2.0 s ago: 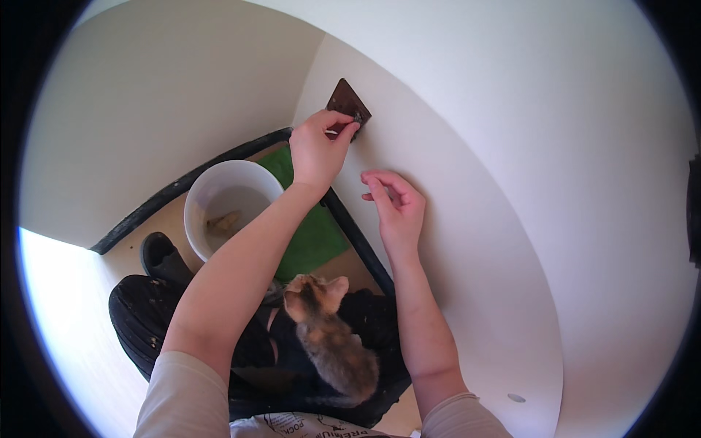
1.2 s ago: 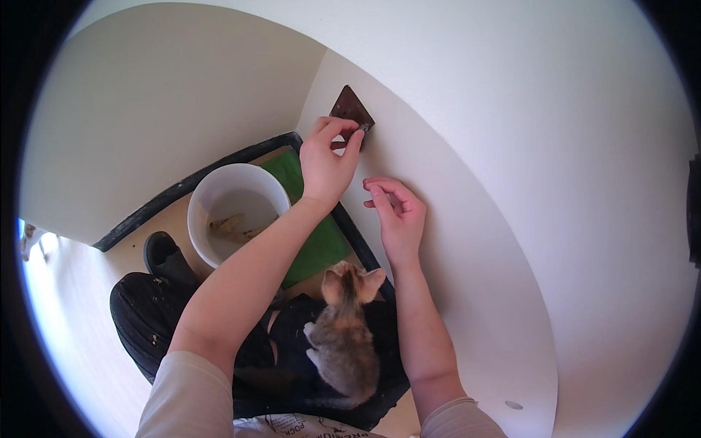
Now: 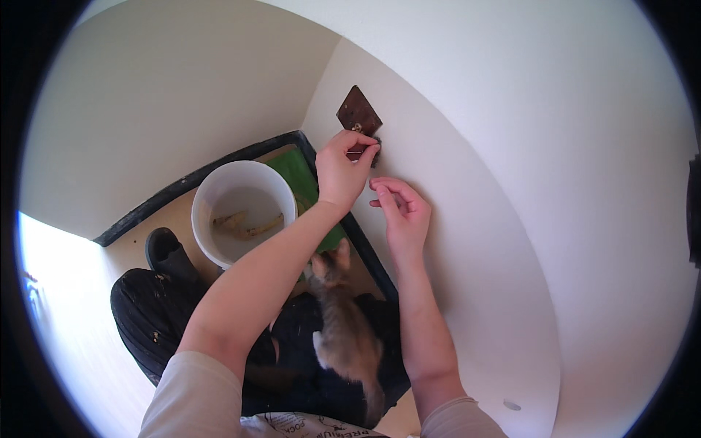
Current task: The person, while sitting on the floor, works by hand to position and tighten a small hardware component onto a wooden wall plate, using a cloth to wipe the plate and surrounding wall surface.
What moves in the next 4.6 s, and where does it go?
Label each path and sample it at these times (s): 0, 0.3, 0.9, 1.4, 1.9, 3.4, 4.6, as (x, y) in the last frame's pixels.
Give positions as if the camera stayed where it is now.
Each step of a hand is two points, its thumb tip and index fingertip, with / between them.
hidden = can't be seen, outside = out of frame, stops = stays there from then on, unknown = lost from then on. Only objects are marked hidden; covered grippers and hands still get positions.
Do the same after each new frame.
small grey steel wool pad: (376, 153) (367, 142) (370, 146) (373, 141) (375, 137) hidden hidden
left hand: (372, 146)/(368, 142) (364, 131)/(361, 128) (367, 130)/(363, 129) (369, 127)/(365, 127) (369, 122)/(367, 126) (351, 91)/(348, 92) (372, 111)/(368, 104)

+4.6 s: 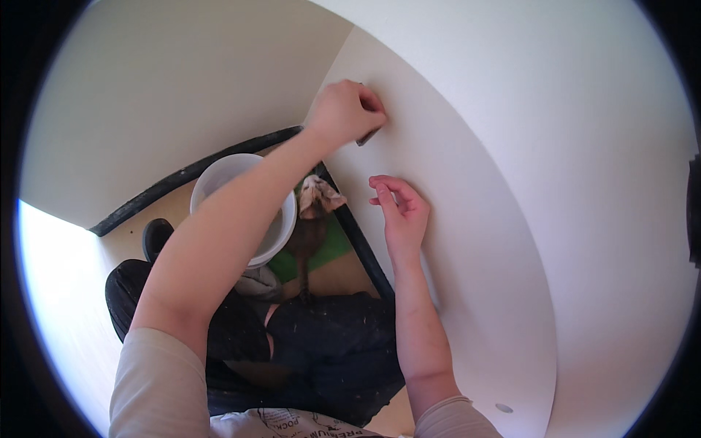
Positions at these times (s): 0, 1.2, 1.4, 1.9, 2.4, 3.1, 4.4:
left hand: (374, 110)/(370, 104) (357, 90)/(356, 87) (366, 96)/(365, 92) (367, 103)/(366, 99) (366, 92)/(365, 87) (362, 83)/(366, 83) (327, 129)/(329, 126)
right hand: (380, 184)/(374, 180) (380, 182)/(374, 178) (380, 182)/(375, 178) (382, 181)/(376, 177) (381, 184)/(375, 180) (383, 185)/(378, 181) (373, 184)/(375, 164)

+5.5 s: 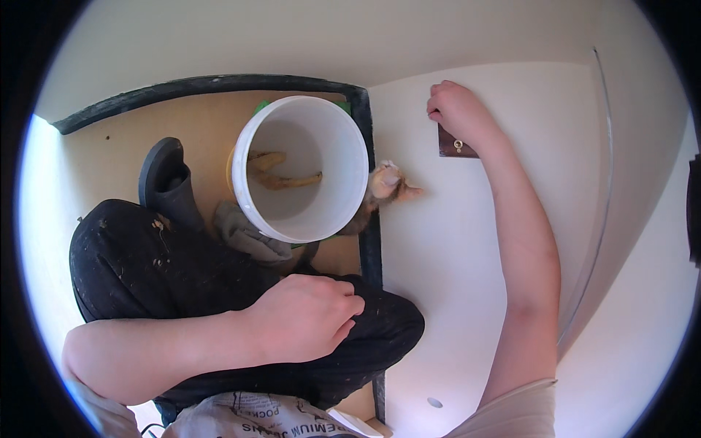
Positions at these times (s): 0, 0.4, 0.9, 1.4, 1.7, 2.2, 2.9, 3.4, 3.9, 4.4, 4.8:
left hand: (347, 325)/(349, 316) (342, 322)/(343, 312) (341, 318)/(338, 311) (336, 320)/(338, 310) (338, 319)/(333, 314) (336, 319)/(329, 314) (337, 322)/(329, 317) (331, 322)/(332, 312) (330, 322)/(332, 310) (331, 317)/(324, 312) (329, 315)/(329, 305)
right hand: (440, 115)/(440, 112) (447, 112)/(446, 110) (442, 115)/(443, 111) (443, 115)/(441, 114) (459, 101)/(457, 95) (440, 112)/(436, 109) (444, 115)/(444, 111) (450, 140)/(444, 141) (441, 143)/(440, 145) (446, 144)/(442, 143) (446, 135)/(443, 135)

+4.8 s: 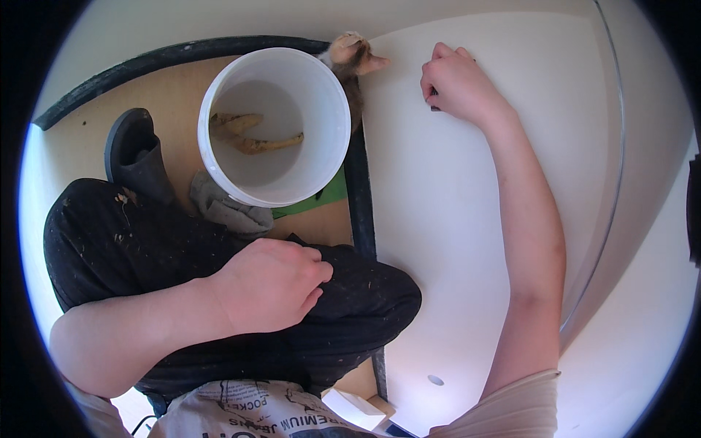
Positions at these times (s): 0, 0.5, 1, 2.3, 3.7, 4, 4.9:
small grey steel wool pad: hidden (396, 189) (358, 271) (404, 102) (407, 99) (401, 100) (424, 109)
left hand: (313, 291)/(314, 280) (388, 203)/(393, 179) (376, 279)/(372, 273) (414, 106)/(413, 98) (419, 104)/(418, 98) (415, 103)/(414, 99) (438, 109)/(438, 104)
right hand: (440, 91)/(436, 91) (391, 194)/(404, 186) (428, 226)/(423, 222) (392, 204)/(389, 201) (390, 206)/(387, 204) stops

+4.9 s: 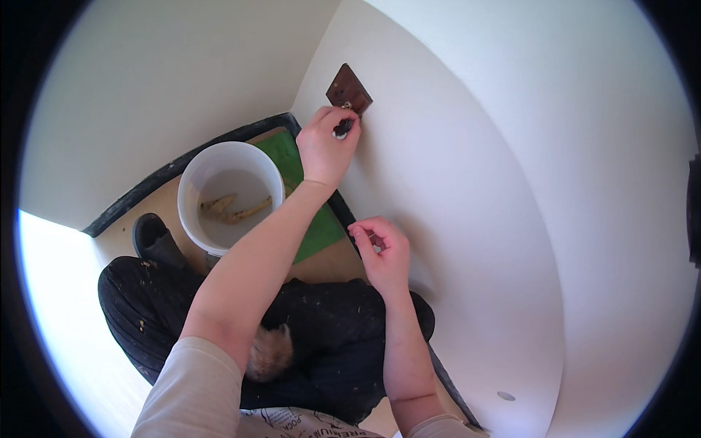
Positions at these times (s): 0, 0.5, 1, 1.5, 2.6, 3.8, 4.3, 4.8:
small grey steel wool pad: (343, 128) (347, 125) (348, 129) (351, 121) (328, 176) (311, 210) (319, 209) (314, 212)
left hand: (356, 120)/(353, 117) (355, 119)/(353, 116) (355, 128)/(349, 125) (360, 114)/(358, 112) (304, 199)/(310, 185) (309, 190)/(296, 192) (300, 187)/(292, 199) (301, 187)/(294, 203)
right hand: (357, 228)/(353, 227) (356, 230)/(350, 228) (353, 233)/(350, 232) (355, 231)/(351, 231) (334, 160)/(332, 156) (316, 195)/(306, 193) (302, 200)/(302, 193) (303, 205)/(305, 199)

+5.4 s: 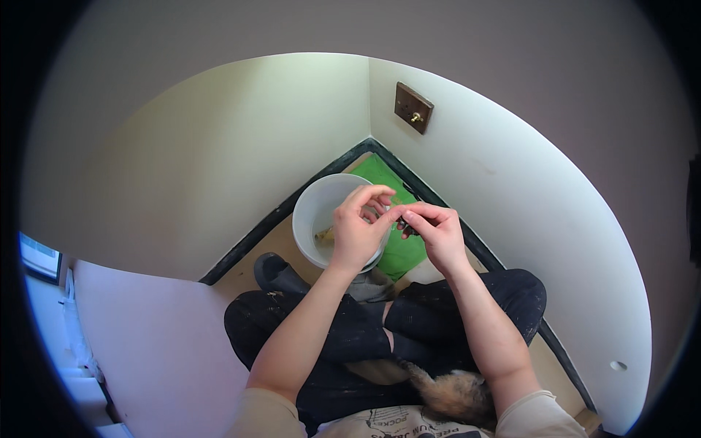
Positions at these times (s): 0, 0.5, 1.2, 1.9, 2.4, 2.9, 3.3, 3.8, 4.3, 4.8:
small grey steel wool pad: (406, 224) (414, 241) (438, 140) (435, 141) (432, 149) (429, 153) (425, 151) (427, 148) (423, 158) (418, 160)
left hand: (400, 209)/(401, 204) (404, 231)/(397, 229) (365, 238)/(367, 228) (367, 246)/(372, 236) stops
right hand: (406, 213)/(398, 212) (410, 224)/(400, 234) (433, 124)/(435, 125) (428, 124)/(433, 120) (426, 131)/(428, 129) (425, 135)/(426, 133) (425, 133)/(426, 132) (424, 134)/(426, 132) (420, 142)/(422, 140) (420, 147)/(422, 145)

